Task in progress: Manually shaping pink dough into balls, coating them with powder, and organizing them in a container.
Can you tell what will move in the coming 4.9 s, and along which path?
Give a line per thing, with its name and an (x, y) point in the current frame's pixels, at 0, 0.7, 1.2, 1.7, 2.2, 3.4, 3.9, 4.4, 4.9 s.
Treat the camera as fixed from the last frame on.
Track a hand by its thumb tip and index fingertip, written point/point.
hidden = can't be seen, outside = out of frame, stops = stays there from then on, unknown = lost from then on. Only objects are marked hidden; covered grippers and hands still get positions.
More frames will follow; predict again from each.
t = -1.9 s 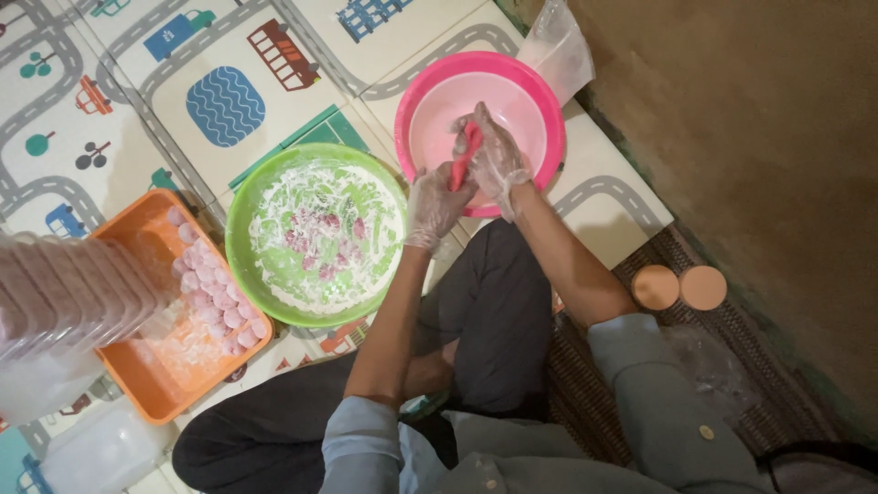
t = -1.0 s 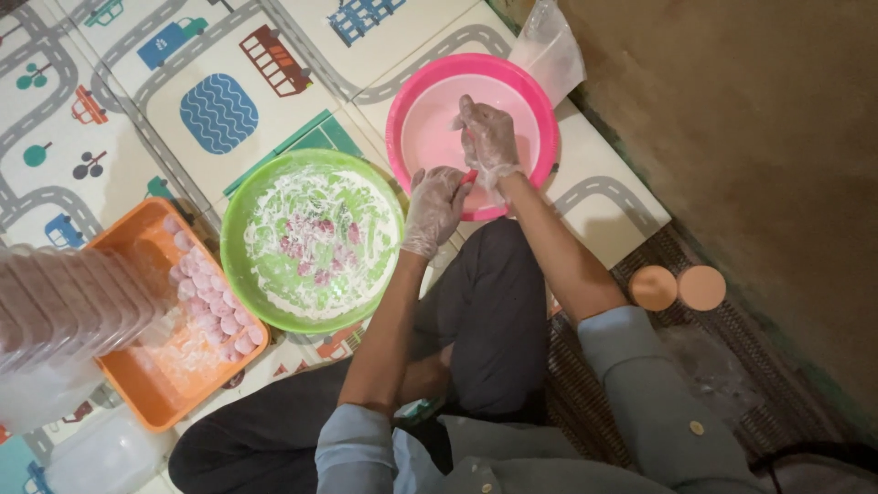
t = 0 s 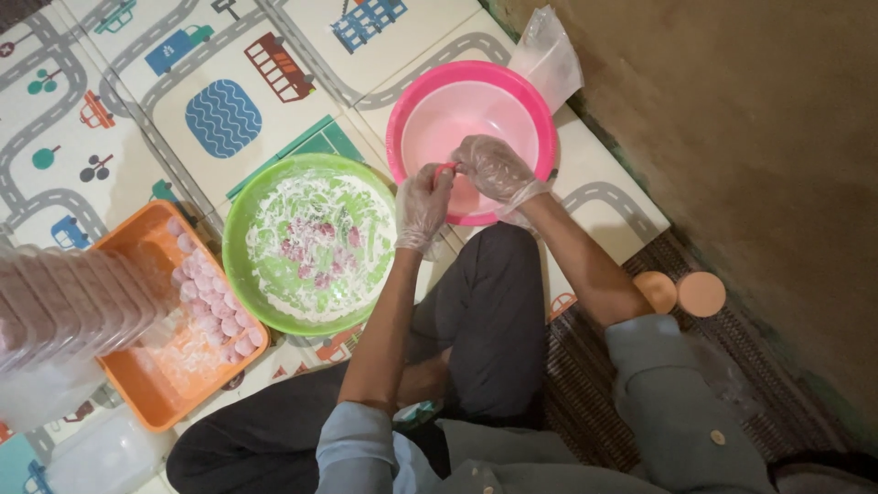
large pink-red dough lump: (454, 167) (458, 167) (480, 144) (469, 167) hidden (450, 183) stops
small pink dough ball: hidden hidden (442, 180) (445, 182) hidden hidden hidden (365, 236) hidden
left hand: (451, 172)/(453, 179) (446, 166)/(451, 168) (453, 179)/(455, 159) (437, 166)/(438, 141) (411, 147)/(417, 128) (314, 199)/(338, 188) (308, 213)/(326, 181) (300, 227)/(323, 190) (319, 243)/(332, 203)
right hand: (453, 173)/(455, 171) (455, 170)/(456, 161) (480, 122)/(466, 124) (465, 146)/(461, 149) (427, 192)/(401, 153) (361, 219)/(324, 195) (343, 247)/(331, 207) (350, 210)/(344, 169) (316, 233)/(293, 200)

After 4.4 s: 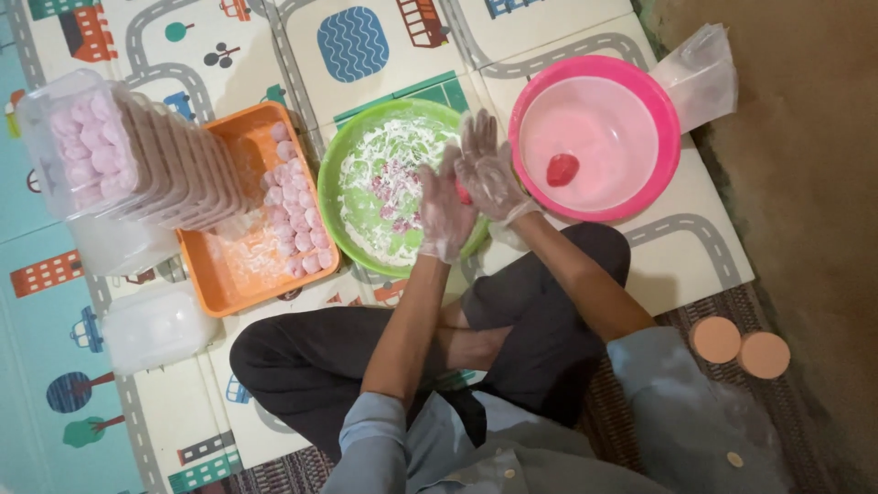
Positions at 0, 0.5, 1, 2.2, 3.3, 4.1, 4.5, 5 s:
small pink dough ball: (462, 193) hidden hidden hidden (414, 208) (393, 249) (410, 246) (430, 244)
left hand: (410, 164)/(441, 136) (416, 187)/(436, 153) (416, 238)/(416, 158) (363, 184)/(394, 175) (346, 184)/(342, 179) (343, 186)/(344, 186) (340, 180)/(342, 182) (344, 179)/(339, 179)
right hand: (455, 164)/(464, 123) (427, 173)/(422, 134) (420, 179)/(422, 133) (398, 245)/(375, 222) (411, 212)/(411, 203) (400, 252)/(401, 256) (403, 257)/(406, 258) (426, 256)/(432, 251)

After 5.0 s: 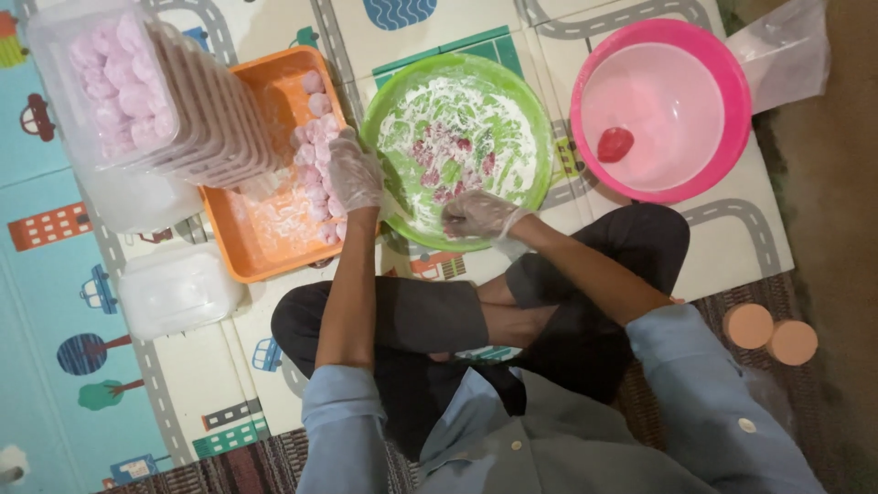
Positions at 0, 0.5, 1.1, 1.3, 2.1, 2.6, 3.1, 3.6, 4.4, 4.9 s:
left hand: (364, 145)/(358, 144) (423, 190)/(419, 193) (446, 203)/(446, 209) (450, 202)/(450, 207) (456, 200)/(450, 218) (448, 196)/(449, 208) (445, 167)/(448, 159) (407, 163)/(400, 180) (356, 121)/(357, 120) (310, 115)/(304, 113)
right hand: (450, 233)/(455, 227) (450, 222)/(452, 216) (464, 225)/(468, 214) (471, 214)/(472, 205) (465, 217)/(463, 210) (448, 222)/(448, 209) (446, 178)/(443, 158) (421, 163)/(411, 137) (409, 157)/(398, 136) (457, 118)/(447, 104)

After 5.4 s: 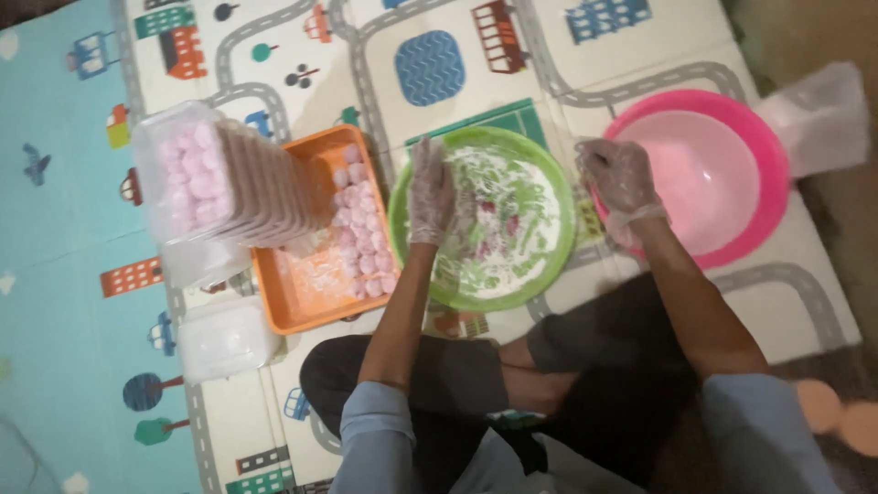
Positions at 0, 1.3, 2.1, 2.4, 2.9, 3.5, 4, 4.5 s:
large pink-red dough lump: hidden (617, 177) (589, 183) (591, 172) (586, 165) (617, 157) (662, 144) (723, 126)
small pink dough ball: hidden hidden hidden hidden hidden hidden (627, 201) (613, 187)
left hand: (445, 169)/(441, 142) (596, 220)/(587, 162) (608, 203)/(600, 183) (618, 171)/(614, 184) (602, 168)/(598, 177) (610, 194)/(596, 199) (623, 207)/(618, 189) (632, 190)/(621, 189)
right hand: (580, 158)/(576, 147) (642, 162)/(632, 150) (590, 200)/(597, 186) (594, 176)/(602, 161) (588, 173)/(603, 140) (631, 153)/(628, 142) (668, 117)/(654, 123) (781, 91)/(748, 114)

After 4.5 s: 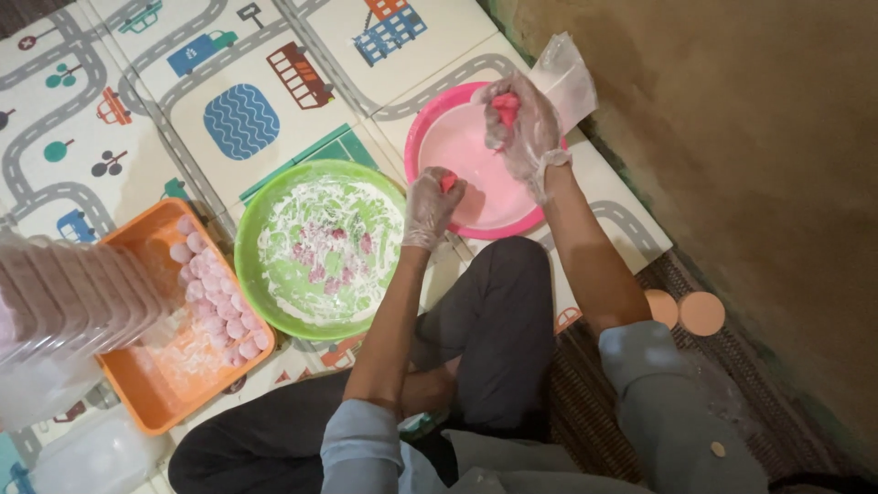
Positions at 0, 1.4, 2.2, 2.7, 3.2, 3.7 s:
large pink-red dough lump: (505, 108) (448, 191) stops
small pink dough ball: (447, 182) (385, 215) hidden hidden hidden hidden
left hand: (462, 180)/(456, 182) (364, 189)/(390, 167) (303, 228)/(323, 201) (283, 246)/(311, 217) (270, 255)/(302, 224) (255, 263)/(271, 234)
right hand: (510, 73)/(496, 98) (384, 215)/(370, 197) (352, 255)/(327, 233) (324, 259)/(310, 224) (299, 261)/(288, 218) (285, 282)/(267, 239)

